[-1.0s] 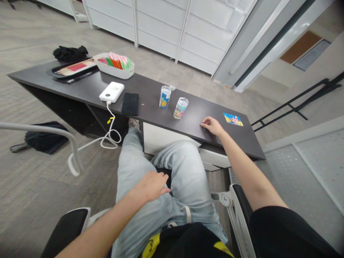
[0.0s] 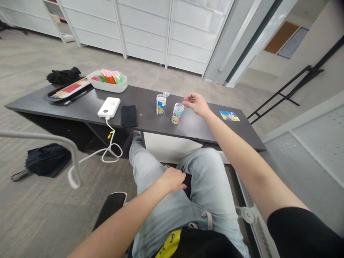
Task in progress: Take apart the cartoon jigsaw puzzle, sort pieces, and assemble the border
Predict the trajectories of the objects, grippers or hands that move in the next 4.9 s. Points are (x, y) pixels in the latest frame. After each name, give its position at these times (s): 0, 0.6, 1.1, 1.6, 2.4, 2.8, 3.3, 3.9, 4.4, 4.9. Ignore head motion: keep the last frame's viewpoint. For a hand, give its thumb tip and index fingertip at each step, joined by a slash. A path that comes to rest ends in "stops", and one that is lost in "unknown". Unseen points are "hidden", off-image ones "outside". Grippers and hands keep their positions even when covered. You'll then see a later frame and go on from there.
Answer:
teal and pink cartoon puzzle tube: (177, 113) (180, 110) (173, 101) (171, 99) stops
cartoon jigsaw puzzle: (230, 116) (230, 116) (230, 116) (230, 116) (212, 115) (210, 116) (211, 116) (210, 116) (203, 119) (200, 121)
left hand: (184, 190)/(183, 182) (193, 189)/(192, 179) (192, 187)/(192, 180) (188, 187)/(188, 178) (186, 154)/(188, 153) (191, 125)/(187, 115) (193, 127)/(187, 118) (193, 127)/(186, 118) (192, 128)/(187, 119) (198, 128)/(190, 115)
right hand: (179, 104)/(186, 101) (177, 111)/(183, 104) (171, 101)/(175, 96) (194, 114)/(200, 106) (213, 123)/(212, 118) (211, 123)/(212, 117) (209, 123)/(213, 119) (210, 123)/(213, 119) (206, 126)/(206, 122) (200, 127)/(205, 119)

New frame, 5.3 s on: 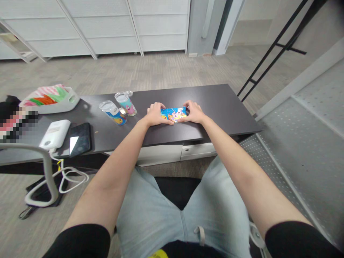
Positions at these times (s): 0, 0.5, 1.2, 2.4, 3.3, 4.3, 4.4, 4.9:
cartoon jigsaw puzzle: (174, 114) (174, 105) (176, 105) (174, 104) stops
left hand: (174, 125)/(166, 110) (176, 116)/(170, 102) (175, 115)/(178, 99) (169, 112)/(168, 105) (170, 110)/(167, 105) (172, 104)/(170, 102) stops
right hand: (177, 122)/(182, 108) (177, 116)/(180, 102) (178, 117)/(178, 103) (178, 113)/(179, 102) (180, 116)/(180, 105) (176, 101)/(178, 97) (176, 101)/(178, 97) (174, 101)/(175, 97)

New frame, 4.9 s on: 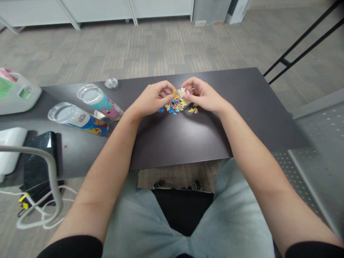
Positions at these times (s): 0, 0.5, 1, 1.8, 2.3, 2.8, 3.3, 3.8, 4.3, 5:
cartoon jigsaw puzzle: (178, 105) (182, 108) (182, 109) (183, 108) (184, 107) (186, 107) (181, 108) (181, 107) (180, 106) (180, 109)
left hand: (177, 100)/(173, 96) (181, 104)/(176, 99) (181, 103)/(176, 98) (184, 100)/(176, 101) (184, 116)/(183, 99) (180, 107)/(184, 105) (175, 97)/(179, 90) (180, 106)/(180, 97) (170, 106)/(168, 101) (177, 106)/(175, 102)
right hand: (180, 99)/(180, 89) (177, 106)/(181, 98) (176, 103)/(181, 97) (179, 94)/(185, 95) (187, 102)/(193, 95) (188, 117)/(190, 107) (184, 100)/(188, 94) (180, 101)/(184, 96) (181, 114)/(183, 99) (179, 108)/(179, 97)

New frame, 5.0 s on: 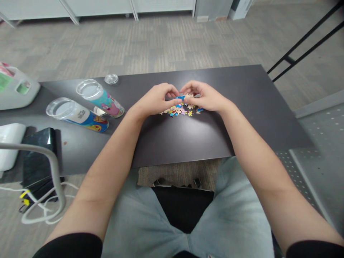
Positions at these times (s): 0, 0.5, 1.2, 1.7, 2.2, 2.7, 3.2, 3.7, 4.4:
left hand: (178, 103)/(176, 99) (183, 95)/(178, 95) (179, 97)/(180, 94) (180, 101)/(180, 92) (181, 104)/(177, 96) (179, 105)/(175, 101) (181, 108)/(176, 104) (168, 119)/(167, 103) (171, 110)/(171, 101)
right hand: (180, 105)/(180, 94) (181, 100)/(181, 91) (183, 98)/(183, 90) (182, 96)/(182, 88) (179, 96)/(181, 91) (178, 96)/(180, 93) (179, 94)/(179, 91) (176, 119)/(174, 99) (178, 106)/(177, 103)

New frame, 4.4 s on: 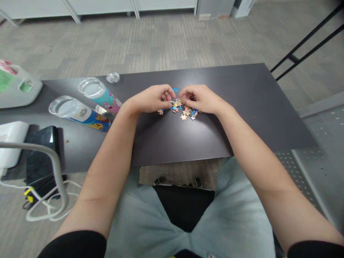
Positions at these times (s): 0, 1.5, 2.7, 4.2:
cartoon jigsaw puzzle: (182, 108) (187, 106) (185, 104) (190, 101)
left hand: (172, 108)/(172, 100) (184, 116)/(185, 101) (175, 104)/(179, 98) (199, 115)/(189, 90)
right hand: (179, 105)/(179, 102) (187, 105)/(187, 100) (190, 103)/(191, 99) (212, 78)/(211, 78)

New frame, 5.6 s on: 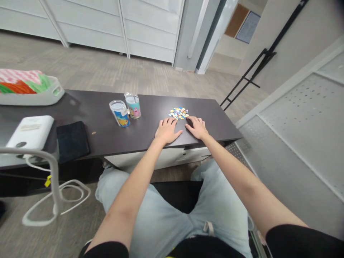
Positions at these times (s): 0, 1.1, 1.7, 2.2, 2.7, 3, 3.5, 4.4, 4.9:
blue and yellow puzzle piece: hidden (182, 117) (181, 117) (179, 122) (179, 122) (177, 126) stops
pink and white puzzle piece: hidden (179, 126) (180, 126) (179, 130) (178, 134) (179, 134) (177, 136) stops
blue and pink puzzle piece: hidden hidden hidden hidden hidden hidden (180, 116) (172, 126) (169, 128)
left hand: (182, 131)/(181, 123) (175, 125)/(175, 127) (175, 131)/(177, 127) (172, 130)/(174, 129) (177, 133)/(177, 130) (178, 134)/(178, 132) (177, 134)/(176, 134) (168, 124)/(170, 123) (166, 126)/(168, 123)
right hand: (186, 126)/(185, 119) (180, 121)/(178, 116) (181, 126)/(182, 126) (180, 129)/(179, 130) (181, 121)/(181, 119) (180, 120)/(180, 119) (182, 119)/(183, 117) (176, 120)/(176, 120) (178, 121)/(179, 120)

